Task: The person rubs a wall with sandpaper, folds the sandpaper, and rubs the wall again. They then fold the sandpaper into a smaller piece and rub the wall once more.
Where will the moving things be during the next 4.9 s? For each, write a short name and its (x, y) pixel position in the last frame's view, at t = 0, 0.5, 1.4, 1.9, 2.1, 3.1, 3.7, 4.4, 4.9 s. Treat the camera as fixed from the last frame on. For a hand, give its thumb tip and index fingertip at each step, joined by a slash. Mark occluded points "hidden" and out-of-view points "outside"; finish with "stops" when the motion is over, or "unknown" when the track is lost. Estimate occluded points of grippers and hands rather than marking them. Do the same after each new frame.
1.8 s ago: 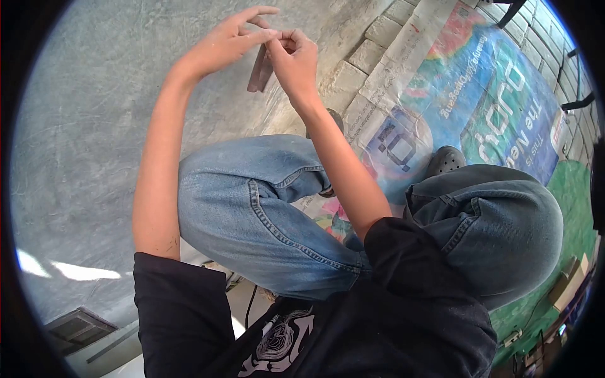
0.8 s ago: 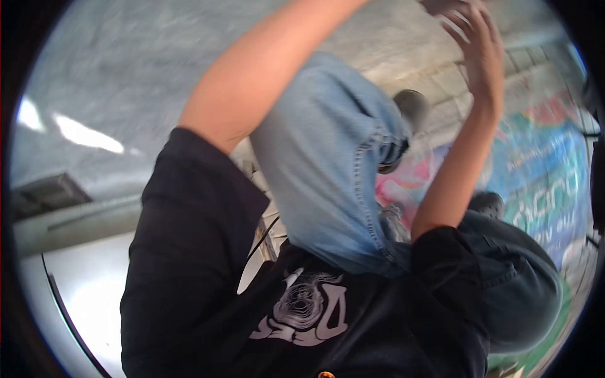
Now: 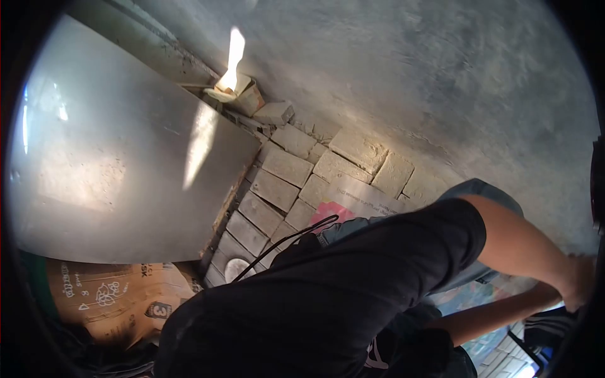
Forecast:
reddish-brown sandpaper sheet: hidden hidden (565, 184) (413, 120) (401, 132) (357, 143) (349, 167) (388, 267) (581, 271)

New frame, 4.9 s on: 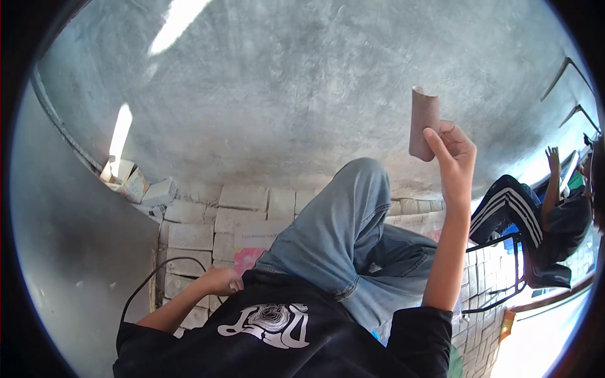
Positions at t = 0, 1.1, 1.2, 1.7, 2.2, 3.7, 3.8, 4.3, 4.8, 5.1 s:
reddish-brown sandpaper sheet: (424, 124) (411, 108) (411, 108) (413, 113) (411, 120) (338, 96) (337, 99) (339, 96) (338, 109) (348, 88)
left hand: (232, 292)/(236, 288) (255, 277)/(255, 268) (256, 276)/(256, 267) (271, 266)/(270, 262) (260, 281)/(254, 279) (340, 111)/(343, 101) (341, 114)/(341, 99) (359, 123)/(341, 91) (356, 135)/(340, 103) (366, 108)/(351, 81)
right hand: (427, 131)/(425, 127) (416, 110)/(412, 111) (413, 110)/(409, 110) (416, 114)/(412, 112) (415, 124)/(412, 120) (391, 193)/(383, 186) (386, 197)/(378, 190) (378, 198)/(370, 190) (374, 196)/(364, 192) (383, 200)/(375, 193)

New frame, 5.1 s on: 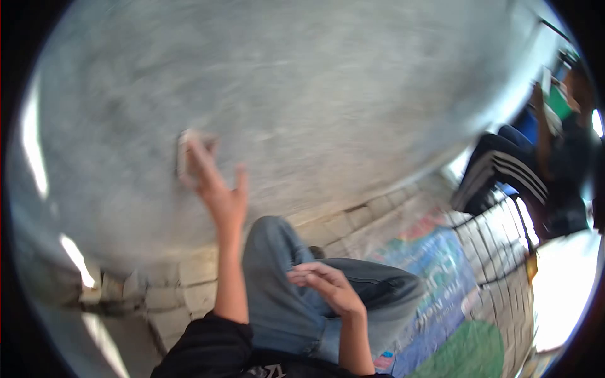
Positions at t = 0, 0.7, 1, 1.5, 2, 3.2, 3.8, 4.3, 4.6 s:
reddish-brown sandpaper sheet: (195, 156) (355, 245) (380, 273) (388, 273) (385, 271) (378, 264) (378, 280) (396, 281) (337, 244)
left hand: (237, 164)/(192, 145) (348, 244)/(355, 232) (367, 267)/(379, 256) (374, 265)/(380, 258) (376, 265)/(378, 254) (371, 264)/(382, 237) (380, 307)/(393, 248) (404, 292)/(406, 251) (343, 251)/(341, 213)
right hand: (307, 278)/(295, 268) (380, 257)/(375, 246) (368, 260)/(370, 239) (398, 266)/(399, 236) (412, 266)/(397, 237) (393, 269)/(396, 242) (394, 270)/(398, 244) (386, 266)/(392, 234) (390, 271)/(390, 238)

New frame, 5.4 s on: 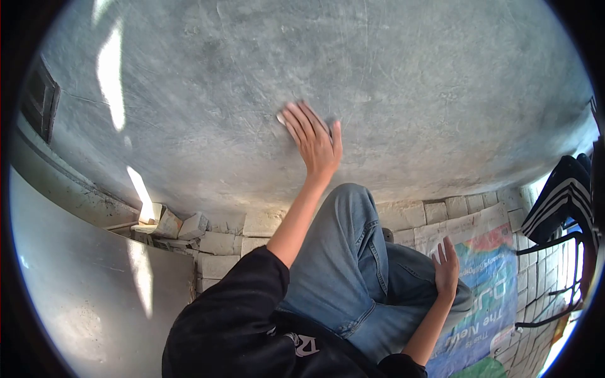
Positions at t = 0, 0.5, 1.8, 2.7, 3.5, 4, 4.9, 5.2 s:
reddish-brown sandpaper sheet: (302, 123) (274, 64) (263, 76) (263, 57) (285, 153) (437, 229) (434, 238) (435, 243)
left hand: (338, 121)/(298, 103) (326, 68)/(274, 42) (327, 92)/(270, 52) (336, 77)/(269, 34) (311, 161)/(299, 136) (439, 219)/(443, 217) (425, 233)/(430, 224) (426, 234)/(432, 223)

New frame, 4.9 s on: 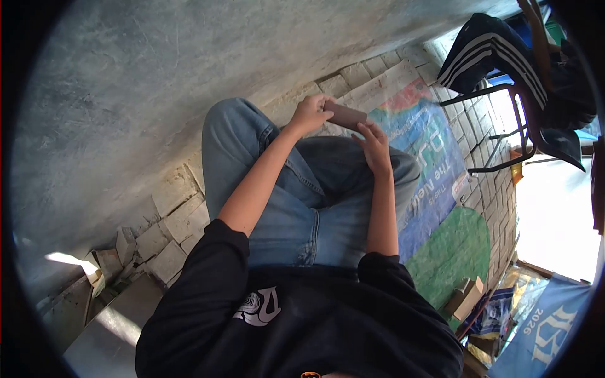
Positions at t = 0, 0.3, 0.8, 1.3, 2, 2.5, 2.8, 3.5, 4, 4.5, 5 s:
left hand: (332, 115)/(333, 103) (333, 115)/(335, 101) (340, 121)/(336, 100) (339, 117)/(339, 96) (342, 117)/(344, 106) (342, 114)/(337, 96) (342, 126)/(344, 88) (334, 138)/(342, 121) (343, 137)/(342, 122) (353, 130)/(348, 125) (351, 131)/(341, 115)

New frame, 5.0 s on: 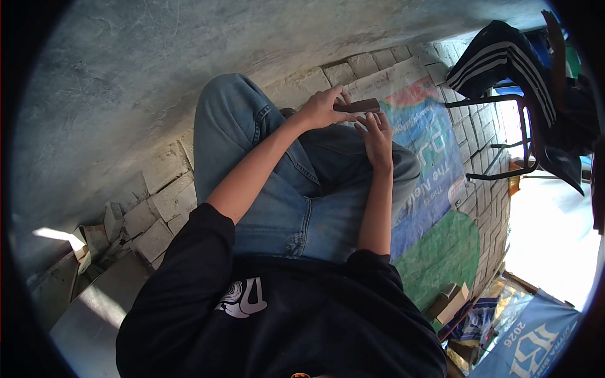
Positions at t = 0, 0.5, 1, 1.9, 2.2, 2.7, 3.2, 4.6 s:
left hand: (354, 120)/(345, 102) (354, 121)/(352, 100) (353, 121)/(352, 105) (350, 129)/(339, 108) (352, 127)/(337, 109) (351, 124)/(342, 115) (354, 120)/(338, 114) (352, 108)/(352, 98)
right hand: (369, 114)/(369, 106) (369, 114)/(372, 106) (368, 115)/(369, 106) (372, 114)/(370, 109) (374, 112)/(366, 110) (375, 112)/(366, 107) (368, 113)/(362, 110) (353, 119)/(352, 115)

